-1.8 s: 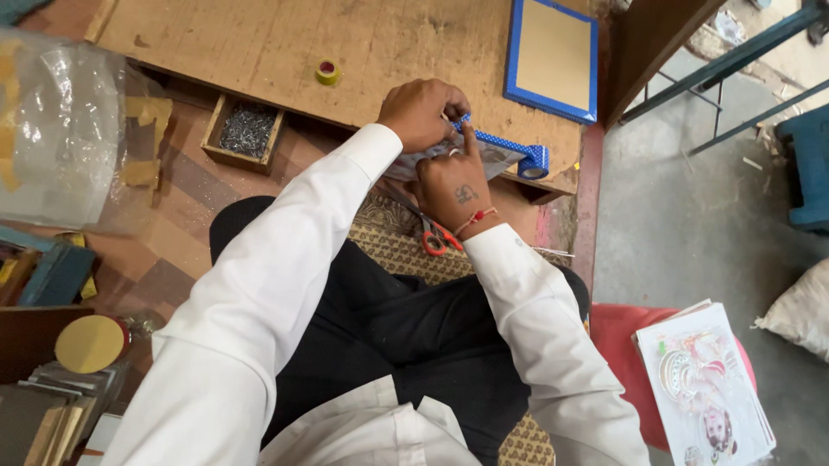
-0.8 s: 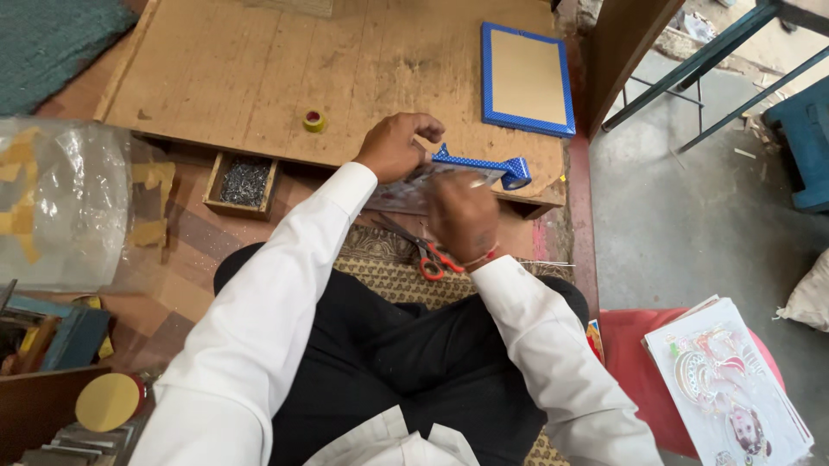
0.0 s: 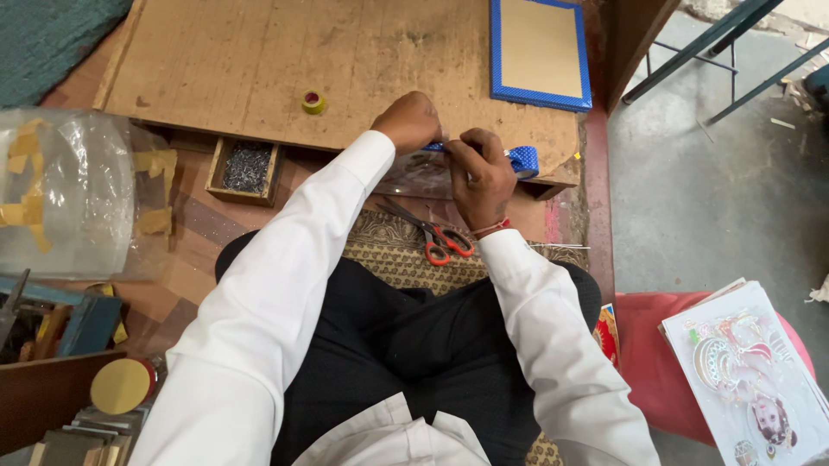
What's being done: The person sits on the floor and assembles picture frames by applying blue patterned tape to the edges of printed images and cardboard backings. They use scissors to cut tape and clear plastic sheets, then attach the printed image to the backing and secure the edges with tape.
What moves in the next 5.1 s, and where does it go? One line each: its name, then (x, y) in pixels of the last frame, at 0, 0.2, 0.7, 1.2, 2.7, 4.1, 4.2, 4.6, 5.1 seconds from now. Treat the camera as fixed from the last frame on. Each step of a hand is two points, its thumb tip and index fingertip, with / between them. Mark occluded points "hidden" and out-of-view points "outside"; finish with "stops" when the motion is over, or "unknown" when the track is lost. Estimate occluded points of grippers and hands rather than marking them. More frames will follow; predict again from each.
blue-edged picture frame with deity print: (434, 168) (430, 166) (439, 163) (423, 165) (398, 129) stops
blue patterned tape roll: (525, 162) (525, 162) (525, 162) (525, 162) (525, 162) hidden hidden (328, 222) (306, 166)
left hand: (444, 135)/(429, 136) (431, 103)/(425, 107) (435, 144)/(442, 138) (347, 84)/(341, 79) (330, 148)/(336, 155) (321, 186)/(303, 158) (322, 183)/(317, 162) (329, 169)/(325, 160) (334, 163)/(328, 159)
right hand: (451, 153)/(448, 142) (444, 154)/(445, 140) (468, 152)/(469, 142) (492, 158)/(491, 148) (471, 159)/(455, 158) (483, 182)/(480, 177) (477, 192)/(481, 177) (474, 193)/(479, 186) (477, 192)/(481, 190)

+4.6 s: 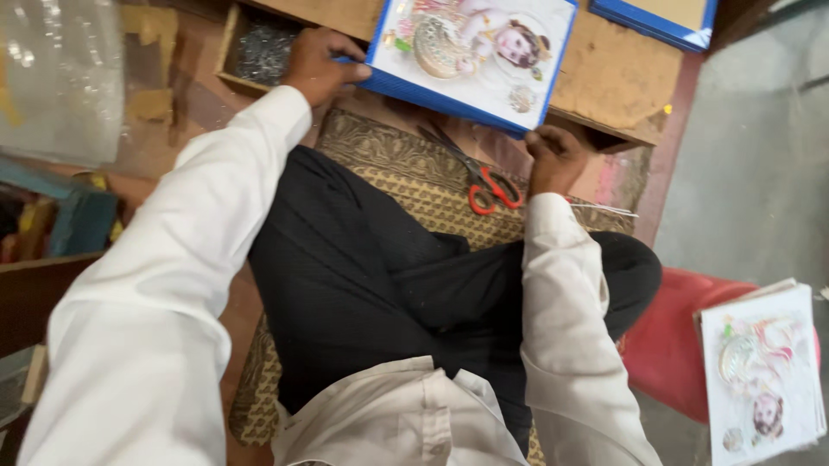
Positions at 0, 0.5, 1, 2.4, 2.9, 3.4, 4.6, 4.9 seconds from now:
blue patterned tape roll: (367, 145) (348, 67) hidden hidden hidden hidden (389, 114) (393, 113)
left hand: (367, 71)/(363, 58) (374, 64)/(367, 58) (372, 62)/(365, 57) (372, 57)/(361, 59) (372, 58)/(362, 57) (403, 96)/(395, 95) (423, 92)/(424, 89) (423, 93)/(417, 91)
right hand: (529, 132)/(538, 124) (533, 131)/(537, 128) (534, 131)/(538, 130) (534, 130)/(536, 131) (534, 127)/(543, 122) (515, 106)/(532, 107) (481, 189)/(498, 167) (486, 184)/(499, 180)

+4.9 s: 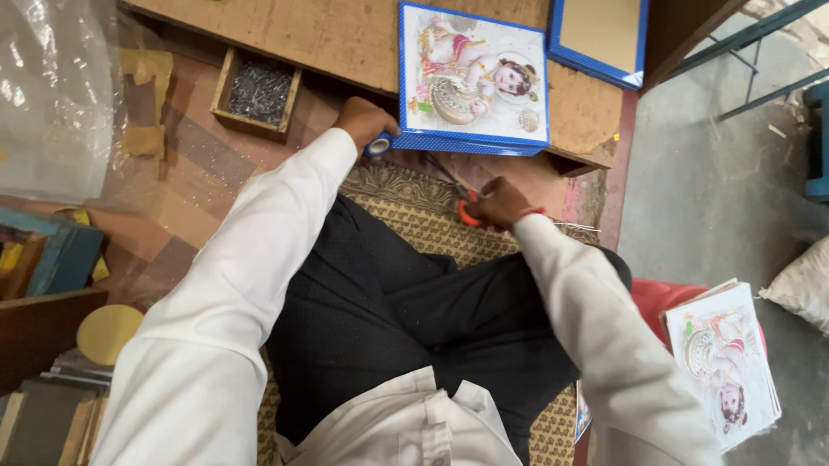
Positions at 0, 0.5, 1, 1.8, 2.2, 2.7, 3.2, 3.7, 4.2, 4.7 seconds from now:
blue-edged picture frame with deity print: (473, 78) (473, 78) (473, 78) (473, 78) (473, 78) (516, 97) (485, 114) (480, 138) (490, 151) (477, 151)
blue patterned tape roll: (378, 145) (378, 146) (379, 146) (339, 45) (294, 31) stops
orange-handled scissors: (466, 201) (411, 216) (407, 202) (416, 212) (430, 225) stops
left hand: (405, 126)/(399, 125) (398, 126)/(397, 129) (399, 126)/(396, 128) (339, 52)/(334, 36) (395, 84)/(375, 84) (443, 150)/(438, 131) (444, 121)/(435, 113) (502, 115)/(493, 91) (465, 129)/(442, 118) (466, 128)/(444, 112)
right hand: (466, 208)/(476, 203) (423, 221)/(398, 225) (407, 206)/(398, 207) (431, 240)/(434, 210) (470, 175)/(464, 170) (501, 141)/(508, 124) (520, 136)/(521, 106) (492, 144)/(494, 124) (532, 144)/(533, 150) (533, 142)/(534, 148)

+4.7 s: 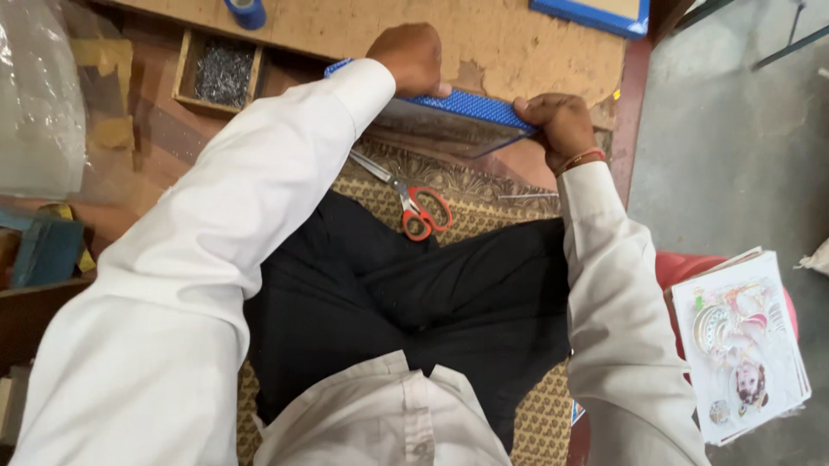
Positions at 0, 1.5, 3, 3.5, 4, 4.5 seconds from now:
blue-edged picture frame with deity print: (438, 120) (425, 108) (420, 122) (419, 117) (414, 112) (448, 116)
left hand: (445, 97)/(422, 81) (360, 48)/(357, 63) (451, 133)/(479, 106) (488, 129)/(495, 115) (471, 136)/(474, 126) (470, 83)/(491, 62)
right hand: (521, 107)/(523, 113) (421, 116)/(422, 86) (528, 113)/(526, 121) (524, 110)/(520, 108) (512, 133)/(516, 124) (479, 105)/(490, 94)

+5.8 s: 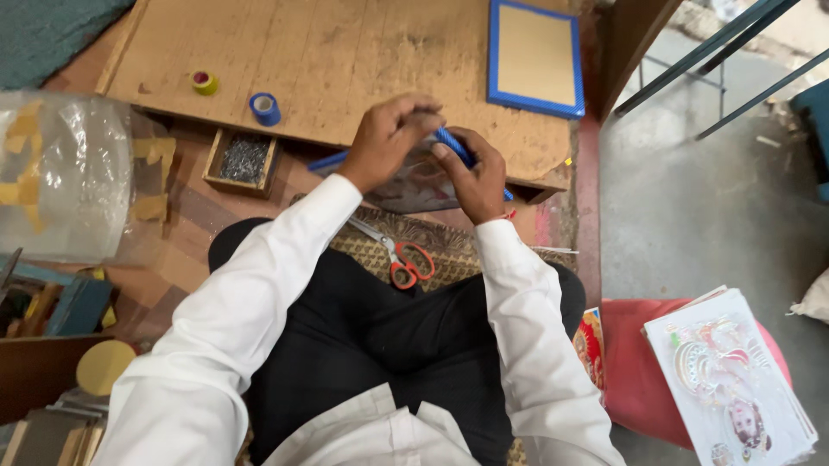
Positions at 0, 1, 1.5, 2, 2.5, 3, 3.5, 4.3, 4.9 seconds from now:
blue-edged picture frame with deity print: (414, 175) (442, 175) (425, 183) (448, 229) (451, 236) (445, 238) (436, 238) (451, 244) (438, 248)
left hand: (433, 121)/(435, 110) (373, 172)/(370, 164) (352, 160)/(353, 150) (342, 137)/(356, 131) (374, 172)/(367, 130) (369, 156)/(364, 131) (351, 149)/(363, 135) (381, 195)/(405, 201) (366, 187)/(392, 186)
right hand: (437, 141)/(447, 128) (526, 108)/(500, 128) (466, 168)/(475, 154) (382, 337)/(371, 322) (384, 342)/(376, 330) (379, 341)/(372, 333) (371, 345)/(361, 330) (546, 249)/(515, 227) (533, 240)/(501, 221)

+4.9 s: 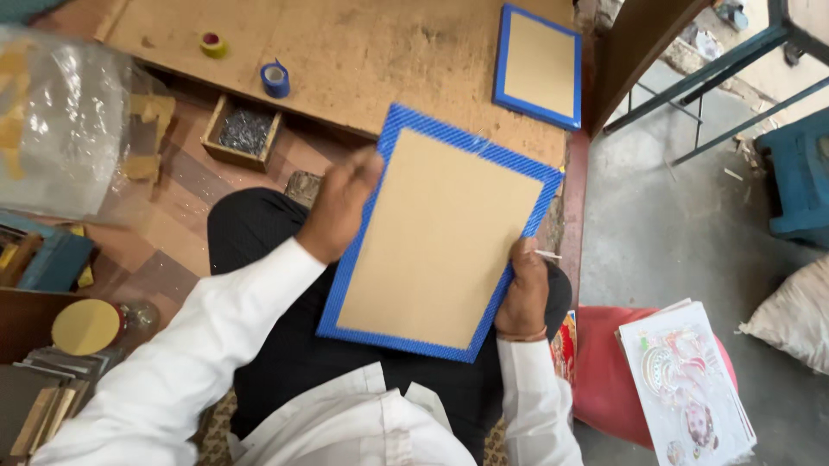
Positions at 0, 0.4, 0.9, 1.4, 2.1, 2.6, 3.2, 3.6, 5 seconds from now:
blue-edged picture frame with deity print: (440, 236) (445, 231) (480, 178) (468, 138) (468, 131) (464, 130) (543, 82) (561, 44) (569, 54)
left hand: (381, 167)/(402, 170) (395, 136)/(400, 147) (338, 135)/(354, 137) (366, 168)/(372, 161) (423, 224)/(432, 201) (383, 193)/(368, 154) (483, 124)/(481, 116) (513, 96)/(503, 63) (435, 332)/(431, 280)
right hand: (531, 237)/(500, 216) (519, 240)/(487, 224) (490, 239)/(475, 227) (493, 239)/(486, 224) (502, 227)/(499, 211) (499, 221)/(494, 204) (569, 148)/(568, 139) (574, 103)/(590, 91) (482, 298)/(485, 273)

